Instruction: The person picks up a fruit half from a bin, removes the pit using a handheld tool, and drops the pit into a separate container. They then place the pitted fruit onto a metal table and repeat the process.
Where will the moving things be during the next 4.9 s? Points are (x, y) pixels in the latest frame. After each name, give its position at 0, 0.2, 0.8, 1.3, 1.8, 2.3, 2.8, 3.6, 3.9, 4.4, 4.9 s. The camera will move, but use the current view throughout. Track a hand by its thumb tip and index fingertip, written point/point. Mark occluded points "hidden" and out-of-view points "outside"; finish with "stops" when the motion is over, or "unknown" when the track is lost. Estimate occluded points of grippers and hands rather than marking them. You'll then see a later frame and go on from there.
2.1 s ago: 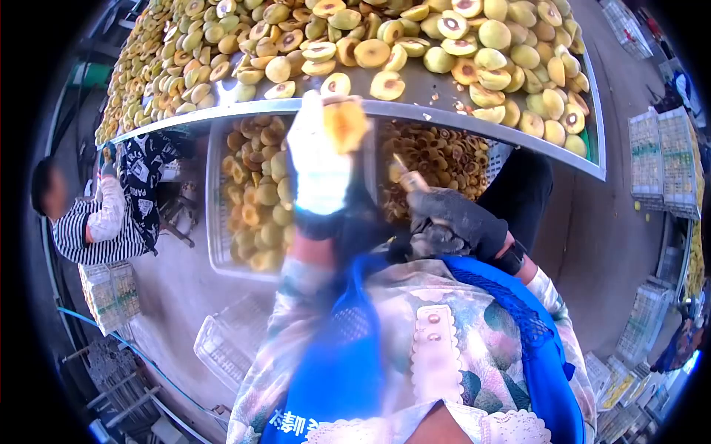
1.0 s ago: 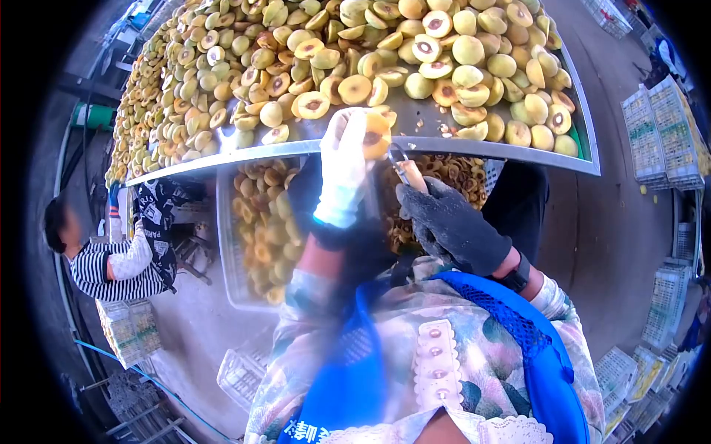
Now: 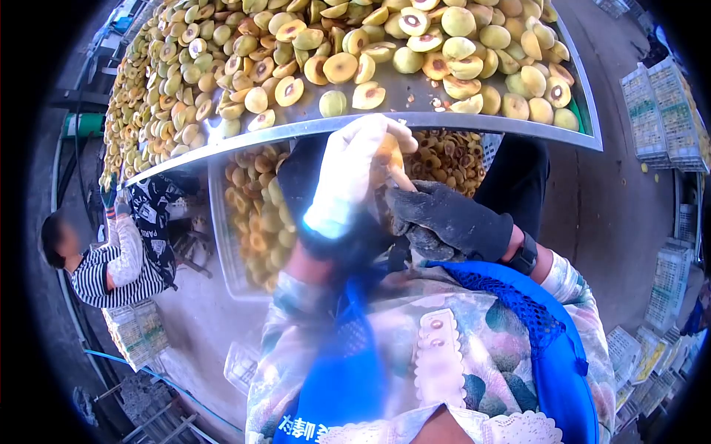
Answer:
wooden-handled pitting tool: (398, 175) (388, 173) (423, 198) (426, 181) (391, 156) (385, 164) (394, 167) (392, 172) (427, 189) (408, 168) (410, 149)
peach half: (332, 103) (332, 103) (332, 103) (336, 94) (335, 119) (368, 143) (379, 145) (388, 153) hidden hidden hidden
left hand: (372, 112)/(406, 136) (354, 112)/(398, 136) (257, 172)/(252, 167) (346, 96)/(329, 88) (299, 99)/(340, 93) (326, 119)/(375, 122) (344, 121)/(382, 118) (369, 116)/(404, 126) (233, 186)/(233, 180) (265, 96)/(245, 81) (286, 81)/(290, 72)
right hand: (395, 194)/(387, 212) (399, 190)/(406, 222) (423, 202)/(431, 221) (425, 188)/(430, 202) (398, 174)/(388, 182) (384, 199)/(375, 184) (395, 210)/(378, 168) (401, 203)/(411, 226) (432, 205)/(434, 219) (413, 188)/(417, 196) (420, 168)/(412, 174)

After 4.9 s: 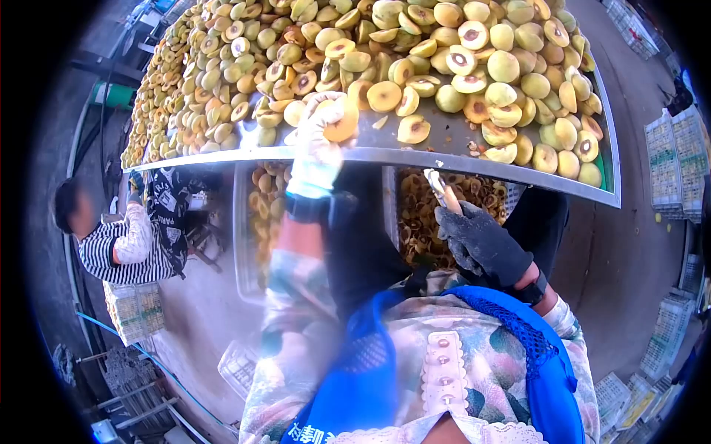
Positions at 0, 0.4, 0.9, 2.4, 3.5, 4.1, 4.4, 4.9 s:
wooden-handled pitting tool: (446, 194) (431, 200) (423, 209) (428, 220) (441, 224) (448, 200) (436, 202) (427, 220)
peach half: (341, 120) (378, 165) (398, 186) (414, 193) hidden hidden hidden hidden
peach half: (292, 139) (292, 139) (292, 139) (292, 139) (292, 139) (360, 134) (410, 171) (416, 198)
left hand: (335, 108)/(339, 98) (341, 140)/(378, 134) (365, 158)/(403, 169) (388, 163)/(426, 184) (274, 187)/(250, 175) (354, 123)/(349, 115) (391, 144)/(413, 153) (404, 162)/(423, 173)
right hand: (452, 215)/(444, 219) (424, 225)/(420, 227) (419, 254)/(408, 235) (416, 249)/(410, 235) (444, 234)/(446, 253) (454, 233)/(443, 223) (440, 234)/(425, 223) (426, 236)/(421, 252)

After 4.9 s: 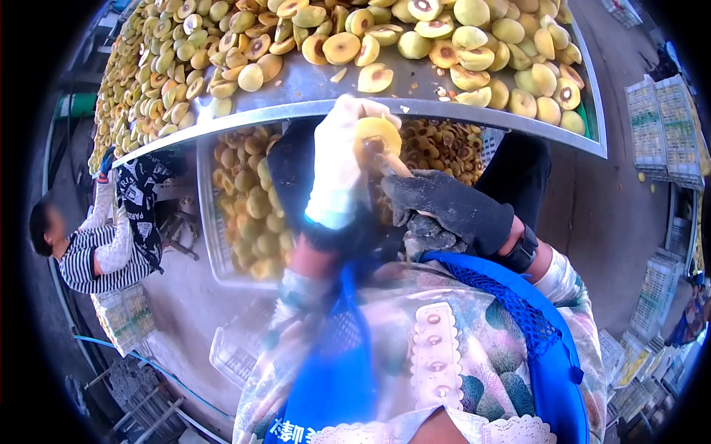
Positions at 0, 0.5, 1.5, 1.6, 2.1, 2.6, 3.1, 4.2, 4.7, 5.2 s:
wooden-handled pitting tool: (392, 165) (401, 186) (413, 157) (399, 147) (390, 152) (398, 156) (402, 156) (403, 179) (408, 194) (408, 175)
peach half: (377, 141) (284, 139) hidden hidden hidden hidden hidden hidden hidden hidden
peach half: (251, 77) (251, 77) (262, 75) (282, 88) (363, 129) (382, 130) (366, 138) (380, 158) (390, 173) (407, 146)
left hand: (360, 101)/(385, 114) (249, 127)/(276, 116) (254, 75)/(257, 62) (246, 73)/(279, 65) (326, 101)/(363, 108) (349, 112)/(373, 108) (310, 118)/(367, 109) (336, 122)/(386, 128) (382, 104)/(413, 158) (400, 123)/(412, 124)
right hand: (393, 184)/(389, 203) (403, 203)/(407, 212) (429, 210)/(411, 185) (398, 176)/(402, 182) (392, 195)/(376, 182) (387, 195)/(380, 190) (399, 198)/(390, 178) (407, 209)/(405, 194) (406, 222)/(401, 204) (406, 233)/(397, 214)

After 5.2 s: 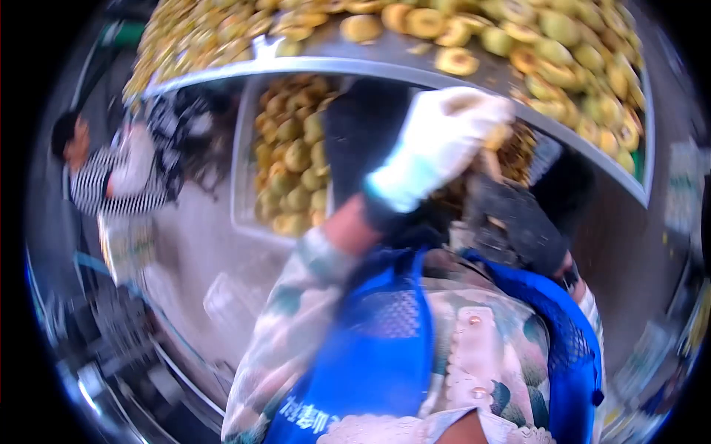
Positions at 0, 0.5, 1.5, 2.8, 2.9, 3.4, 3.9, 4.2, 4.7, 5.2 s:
wooden-handled pitting tool: (489, 164) (462, 163) (458, 186) (478, 154) (482, 157) (456, 170) (487, 166) (498, 160) (498, 139) (491, 141)
peach half: (495, 135) (448, 124) hidden hidden hidden hidden hidden hidden hidden hidden
peach half: (360, 29) (360, 29) (367, 27) (459, 118) (464, 122) (446, 129) hidden hidden hidden hidden
peach half: (396, 18) (396, 18) (396, 18) (396, 18) (396, 18) (396, 18) (396, 18) (409, 13) (404, 44) (462, 103)
left hand: (500, 110)/(506, 116) (413, 76)/(444, 92) (373, 35)/(364, 15) (443, 90)/(471, 93) (454, 87)/(481, 99) (433, 88)/(472, 102) (263, 91)/(252, 82) (414, 21)/(406, 2) (406, 39)/(415, 15) (454, 68)/(461, 77)
right hand: (473, 222)/(466, 200) (453, 217)/(447, 201) (470, 183)/(469, 203) (465, 185)/(452, 186) (476, 177)/(460, 188) (465, 185)/(465, 216) (487, 180)/(485, 202) (499, 173)/(496, 192) (490, 180)/(485, 178) (486, 152)/(468, 153)

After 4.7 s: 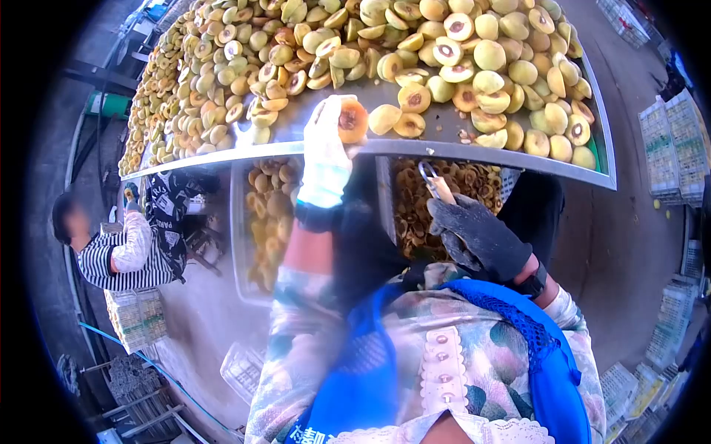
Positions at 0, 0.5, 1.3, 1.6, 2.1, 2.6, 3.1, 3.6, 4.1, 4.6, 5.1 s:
wooden-handled pitting tool: (438, 186) (426, 192) (423, 210) (425, 207) (418, 220) (434, 209) (461, 202) (441, 191) (451, 195) (446, 203) (450, 210)
peach half: (351, 121) (406, 165) (411, 192) (408, 190) (414, 196) hidden hidden hidden hidden hidden hidden
peach half: (384, 119) (384, 119) (384, 119) (384, 119) (384, 119) (384, 119) (387, 108) (396, 163) (410, 177) (436, 182) (448, 184)
left hand: (347, 121)/(351, 97) (384, 141)/(394, 145) (380, 156)/(414, 174) (369, 161)/(411, 158) (391, 155)/(423, 178) (287, 177)/(265, 165) (373, 94)/(390, 91) (365, 134)/(406, 138) (379, 170)/(407, 144) (422, 165)/(442, 157) (440, 157)/(456, 163)
right hand: (437, 223)/(435, 221) (422, 203)/(410, 207) (423, 246)/(408, 224) (424, 238)/(409, 221) (425, 231)/(427, 261) (432, 219)/(435, 233) (461, 229)/(451, 228) (443, 227)/(427, 211) (443, 213)/(429, 219) (434, 245)/(422, 219) (437, 243)/(429, 206)

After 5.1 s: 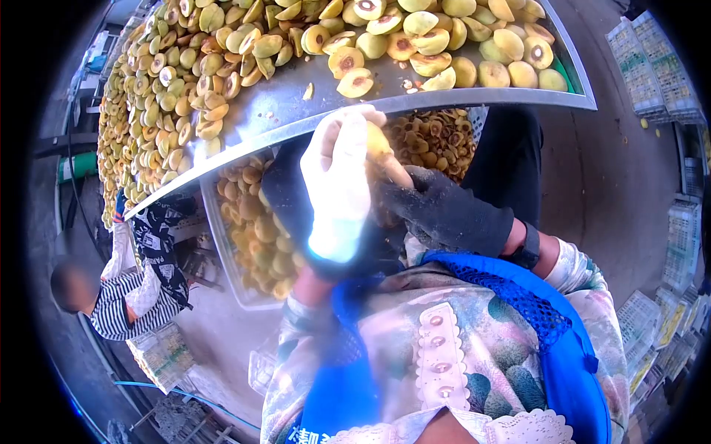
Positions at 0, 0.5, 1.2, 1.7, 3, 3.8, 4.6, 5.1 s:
wooden-handled pitting tool: (393, 170) (391, 160) (394, 158) (377, 180) (411, 182) (432, 152) (402, 150) (387, 171)
peach half: (375, 142) (381, 137) (388, 138) (366, 161) hidden hidden hidden hidden
peach half: (354, 83) (354, 83) (354, 83) (354, 83) (354, 83) (369, 82) (374, 133) (379, 150)
left hand: (351, 114)/(381, 116) (359, 111)/(371, 110) (375, 107)/(386, 108) (340, 127)/(375, 130) (231, 262)/(228, 260) (376, 77)/(358, 71) (335, 97)/(378, 99) (334, 116)/(379, 123)
right hand: (388, 210)/(367, 172) (388, 204)/(377, 194) (398, 224)/(386, 213) (401, 215)/(372, 214) (414, 192)/(409, 198) (426, 195)/(427, 189) (408, 201)/(384, 172) (385, 210)/(371, 201)

